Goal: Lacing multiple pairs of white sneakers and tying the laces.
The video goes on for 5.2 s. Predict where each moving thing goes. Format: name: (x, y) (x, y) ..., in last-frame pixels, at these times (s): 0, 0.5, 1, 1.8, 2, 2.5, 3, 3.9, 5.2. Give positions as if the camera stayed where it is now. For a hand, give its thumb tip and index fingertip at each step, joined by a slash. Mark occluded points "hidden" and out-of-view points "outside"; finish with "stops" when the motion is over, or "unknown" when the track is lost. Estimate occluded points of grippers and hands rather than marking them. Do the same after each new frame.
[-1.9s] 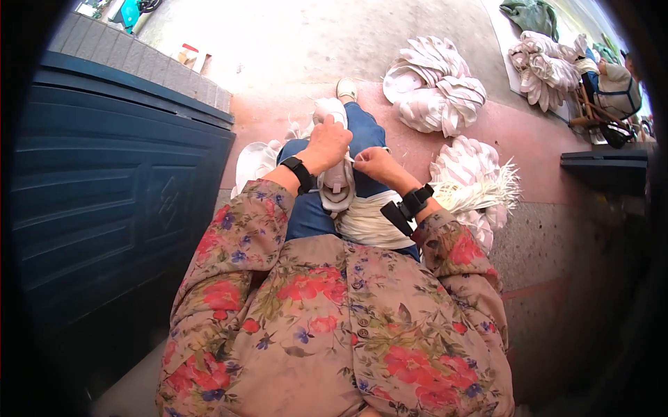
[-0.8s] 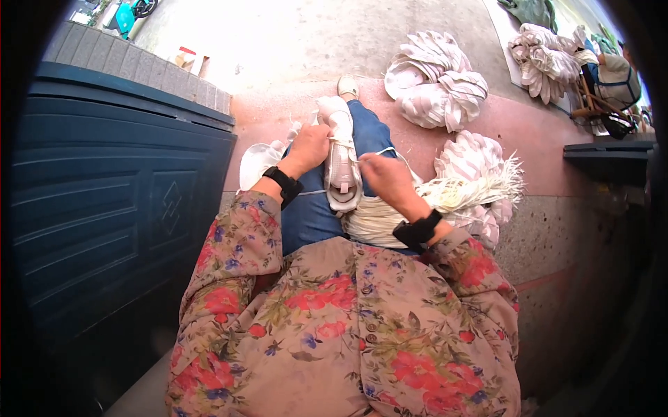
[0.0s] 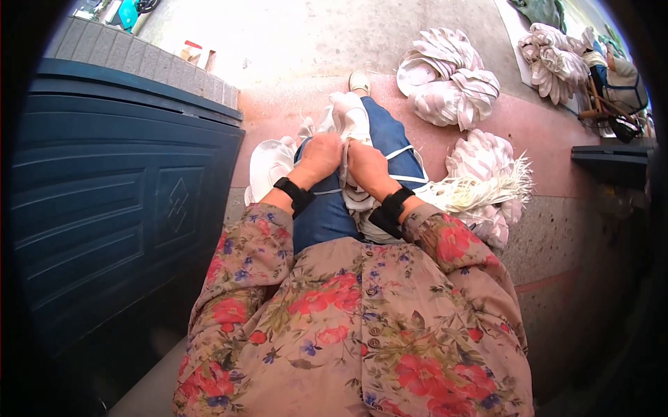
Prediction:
white and pink sneaker upper: (353, 146) (352, 153) (361, 157) (356, 154) stops
white shoelace: (381, 155) (389, 107) (453, 96) (356, 147) (356, 148) (355, 146) (353, 145) (362, 147) (416, 145)
left hand: (342, 143)/(334, 146) (320, 135)/(317, 135) (381, 136)/(385, 136) (323, 147)/(325, 154) (339, 154)/(337, 154) (333, 154)/(332, 155) (337, 156)/(334, 160) (353, 158)/(352, 152) (339, 136)/(342, 127)
right hand: (351, 153)/(355, 153) (505, 49)/(507, 76) unknown

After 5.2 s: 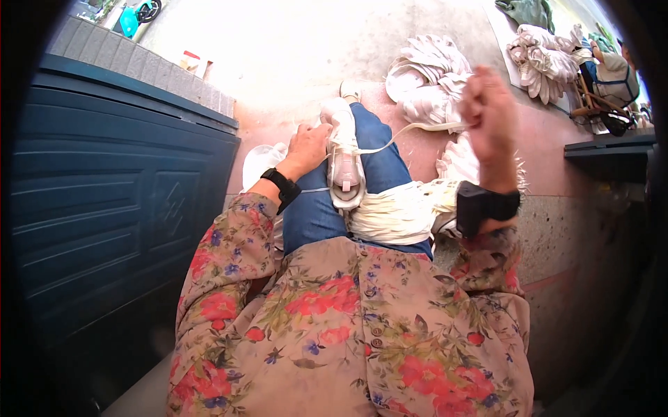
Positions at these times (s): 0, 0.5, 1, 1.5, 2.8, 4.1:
white shoelace: (395, 138) (375, 151) (380, 164) (364, 176) (348, 153) (418, 125)
left hand: (326, 138)/(329, 130) (354, 150)/(352, 148) (367, 146)/(356, 146) (326, 146)/(327, 136) (324, 155)/(319, 159) (330, 136)/(329, 136)
right hand: (485, 71)/(470, 65) (365, 173)/(367, 176) (356, 178)/(362, 183) (380, 163)/(379, 164) (367, 173)/(372, 174) (593, 107)/(586, 103)

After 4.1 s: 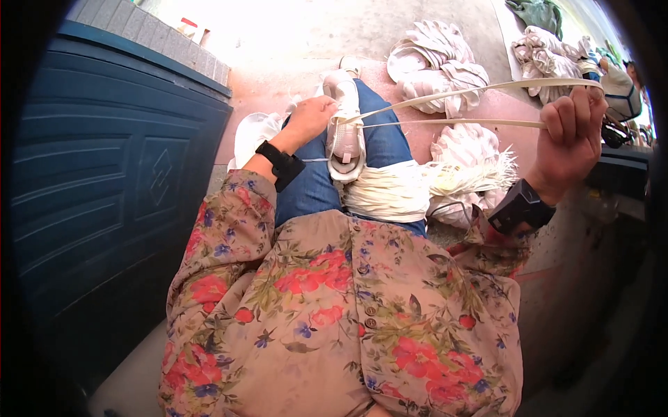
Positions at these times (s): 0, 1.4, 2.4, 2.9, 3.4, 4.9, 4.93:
white shoelace: (438, 97) (330, 114) (345, 117) (346, 118) (346, 118) (353, 119) (354, 119)
left hand: (333, 105)/(331, 106) (245, 90)/(250, 91) (343, 127)/(341, 130) (341, 124)/(337, 135) (341, 127)/(339, 137) (337, 127)/(333, 125) (337, 127)/(333, 126)
right hand: (606, 108)/(601, 102) (356, 132)/(357, 138) (354, 128)/(353, 130) (353, 126)/(351, 122) (355, 124)/(355, 119) (370, 106)/(367, 109) (370, 106)/(368, 109)

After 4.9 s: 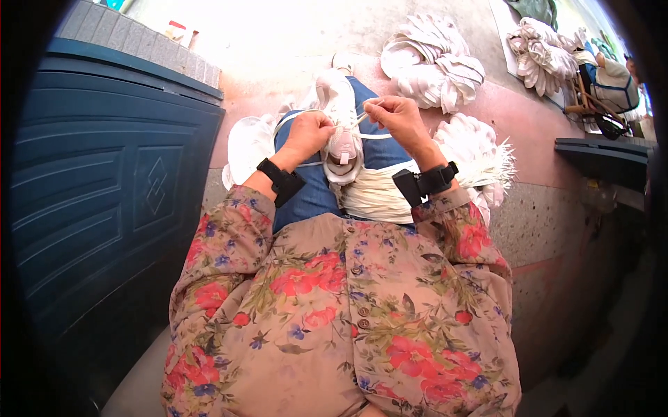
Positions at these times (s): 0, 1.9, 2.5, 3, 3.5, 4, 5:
white shoelace: (350, 121) (348, 125) (342, 131) (341, 127) (337, 127) (343, 125) (366, 127)
left hand: (333, 129)/(329, 127) (287, 99)/(290, 97) (241, 106)/(247, 112) (320, 134)/(320, 134) (318, 132)/(316, 135) (323, 131)/(321, 131) (362, 120)/(366, 105)
right hand: (367, 108)/(364, 111) (442, 120)/(435, 118) (413, 130)/(406, 130) (367, 135)/(368, 137) (359, 139)/(358, 135) (361, 132)/(364, 131) (362, 142)/(364, 138)

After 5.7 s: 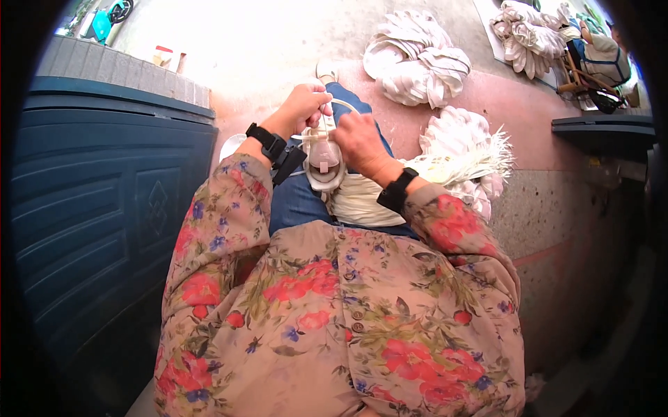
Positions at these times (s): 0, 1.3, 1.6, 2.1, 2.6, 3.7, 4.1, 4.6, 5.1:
white shoelace: (330, 113) (324, 134) (325, 135) (322, 136) (333, 132) (335, 107) (343, 129) (327, 141) (322, 138)
left hand: (330, 96)/(326, 90) (298, 130)/(300, 123) (305, 137)/(306, 131) (305, 138)/(303, 138) (302, 134)/(300, 137) (362, 152)/(364, 118) (218, 89)/(224, 90) (301, 149)/(300, 149) (297, 149)/(294, 152)
right hand: (341, 137)/(338, 136) (344, 144)/(358, 145) (350, 162)/(365, 166) (328, 146)/(328, 146) (316, 146)/(316, 143) (381, 40)/(368, 56) (468, 71)/(463, 70) (355, 153)/(356, 156) (351, 146)/(351, 147)

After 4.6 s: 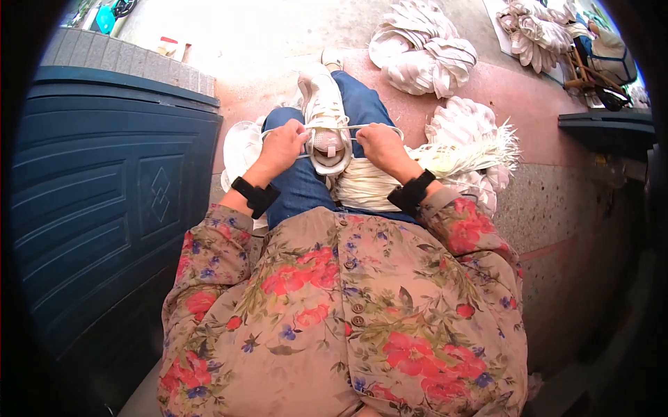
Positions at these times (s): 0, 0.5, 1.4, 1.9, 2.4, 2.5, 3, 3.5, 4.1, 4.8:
white shoelace: (332, 126) (327, 123) (328, 119) (325, 114) (326, 113) (323, 117) (323, 117) (323, 117) hidden hidden
white and pink sneaker upper: (243, 149) (243, 149) (243, 149) (243, 149) (243, 149) (243, 149) (249, 152) (197, 127) (272, 117) (322, 121)
left hand: (305, 133)/(304, 134) (301, 134)/(298, 136) (305, 135)/(301, 137) (311, 134)/(310, 131) (310, 87)/(311, 90) (279, 99)/(275, 96) (236, 158)/(232, 161) (172, 131)/(169, 141) (238, 120)/(244, 125) (312, 174)/(315, 151)
right hand: (359, 138)/(361, 141) (356, 131)/(356, 132) (350, 131)/(354, 130) (346, 131)/(345, 130) (337, 79)/(338, 80) (349, 87)/(351, 90) (359, 154)/(361, 155) (378, 98)/(367, 104) (287, 113)/(288, 113) (369, 128)/(369, 134)

